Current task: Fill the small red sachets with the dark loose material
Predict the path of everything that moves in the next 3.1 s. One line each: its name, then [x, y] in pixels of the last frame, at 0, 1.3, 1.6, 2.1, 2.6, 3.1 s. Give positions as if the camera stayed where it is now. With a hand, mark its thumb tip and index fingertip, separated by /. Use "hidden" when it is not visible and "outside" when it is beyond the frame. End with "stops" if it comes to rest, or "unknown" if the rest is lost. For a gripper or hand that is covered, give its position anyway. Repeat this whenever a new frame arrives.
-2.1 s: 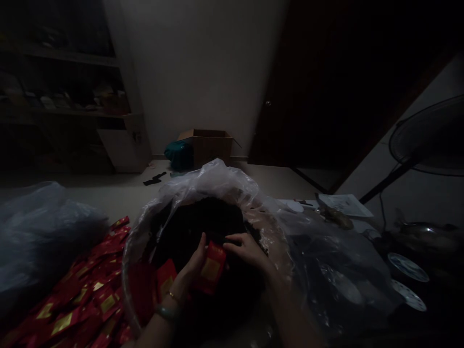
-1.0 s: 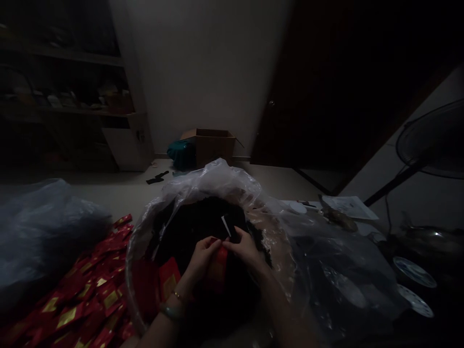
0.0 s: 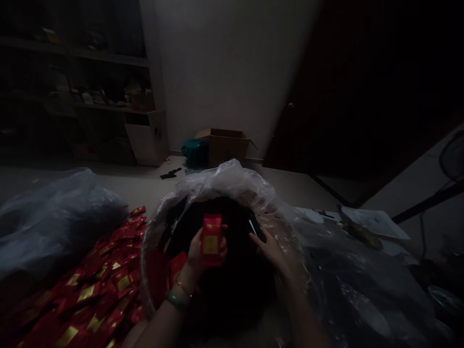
black handheld heat sealer: [258, 233] hidden [272, 250] stops
red sachet with gold label: hidden [197, 260] [217, 259] [226, 259] [224, 261] [224, 266]
left hand: [207, 223]/[227, 227] [201, 242]/[201, 236] [222, 243]/[217, 235] [230, 257]/[230, 262] unknown

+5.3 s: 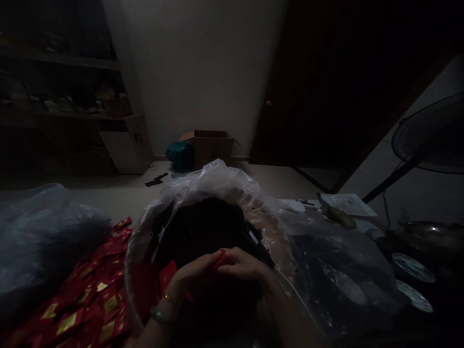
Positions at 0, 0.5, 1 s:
left hand: [220, 252]/[228, 269] [219, 253]/[230, 263] [218, 252]/[228, 257]
right hand: [218, 271]/[215, 275] [215, 265]/[226, 282] [214, 250]/[220, 267]

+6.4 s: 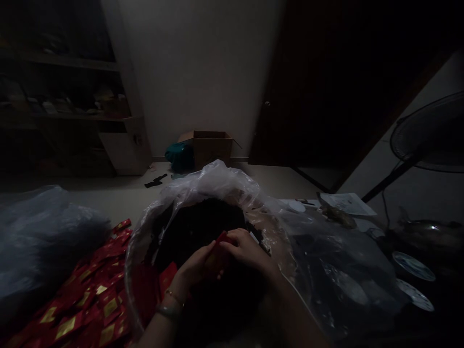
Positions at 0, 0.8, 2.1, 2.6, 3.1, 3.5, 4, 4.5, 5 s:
red sachet with gold label: [217, 255] [219, 256] [224, 259] [225, 261] [219, 257] [222, 263] [215, 258] [218, 266] [217, 261]
left hand: [216, 241]/[227, 255] [217, 240]/[230, 257] [225, 245]/[233, 260] [231, 256]/[232, 265] [220, 243]/[225, 257] [226, 248]/[221, 269] [218, 236]/[225, 259] [222, 243]/[227, 255] [217, 236]/[215, 253]
right hand: [220, 243]/[223, 254] [222, 233]/[226, 221] [227, 243]/[227, 250] [228, 266]/[226, 267] [239, 232]/[238, 226] [224, 259]/[223, 260] [244, 235]/[239, 234] [222, 245]/[225, 252] [218, 247]/[220, 240]

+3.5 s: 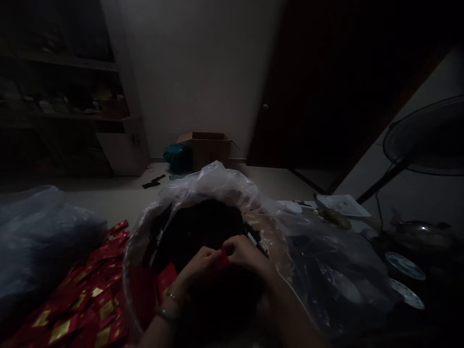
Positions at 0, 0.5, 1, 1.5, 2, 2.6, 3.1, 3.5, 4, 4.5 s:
left hand: [224, 248]/[220, 269] [217, 237]/[223, 259] [221, 244]/[226, 256] [216, 237]/[214, 254] [220, 242]/[222, 244] [221, 243]/[220, 242] [226, 258]/[223, 254] [228, 261]/[227, 257] [229, 256]/[228, 259] [227, 253]/[230, 261]
right hand: [222, 260]/[221, 261] [242, 236]/[237, 234] [220, 245]/[224, 252] [217, 248]/[219, 240] [220, 240]/[224, 242] [221, 243]/[221, 243] [221, 255]/[217, 247] [218, 255]/[216, 255] [219, 247]/[219, 244] [219, 246]/[221, 248]

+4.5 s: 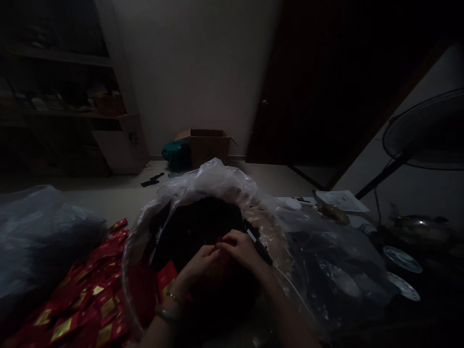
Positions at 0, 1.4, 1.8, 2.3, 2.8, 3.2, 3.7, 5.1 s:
black handheld heat sealer: [257, 244] [251, 235] [254, 235] [235, 244] [233, 243] [244, 233] [230, 241] [255, 237]
left hand: [226, 250]/[229, 258] [222, 248]/[228, 250] [223, 253]/[227, 244] [230, 258]/[234, 256] [228, 270]/[233, 267] [225, 268]/[231, 252] [227, 273]/[231, 267] [222, 249]/[225, 239]
right hand: [217, 243]/[219, 245] [243, 234]/[245, 233] [250, 237]/[249, 234] [233, 253]/[228, 239] [230, 247]/[225, 244] [240, 238]/[238, 228] [229, 247]/[224, 240] [250, 238]/[252, 238]

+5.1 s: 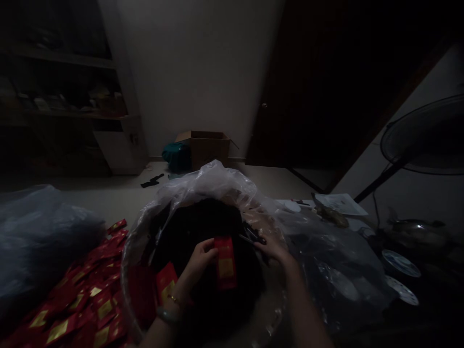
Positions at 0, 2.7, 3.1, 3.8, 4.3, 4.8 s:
red sachet with gold label: hidden [190, 246] [216, 254] [219, 256] [220, 255] [217, 268]
red sachet with gold label: hidden hidden hidden [194, 258] [182, 263] [182, 263]
right hand: [250, 240]/[252, 240] [192, 241]/[194, 223] [217, 250]/[222, 222] [229, 239]/[231, 236] [227, 244]/[227, 240] [227, 246]/[223, 249]

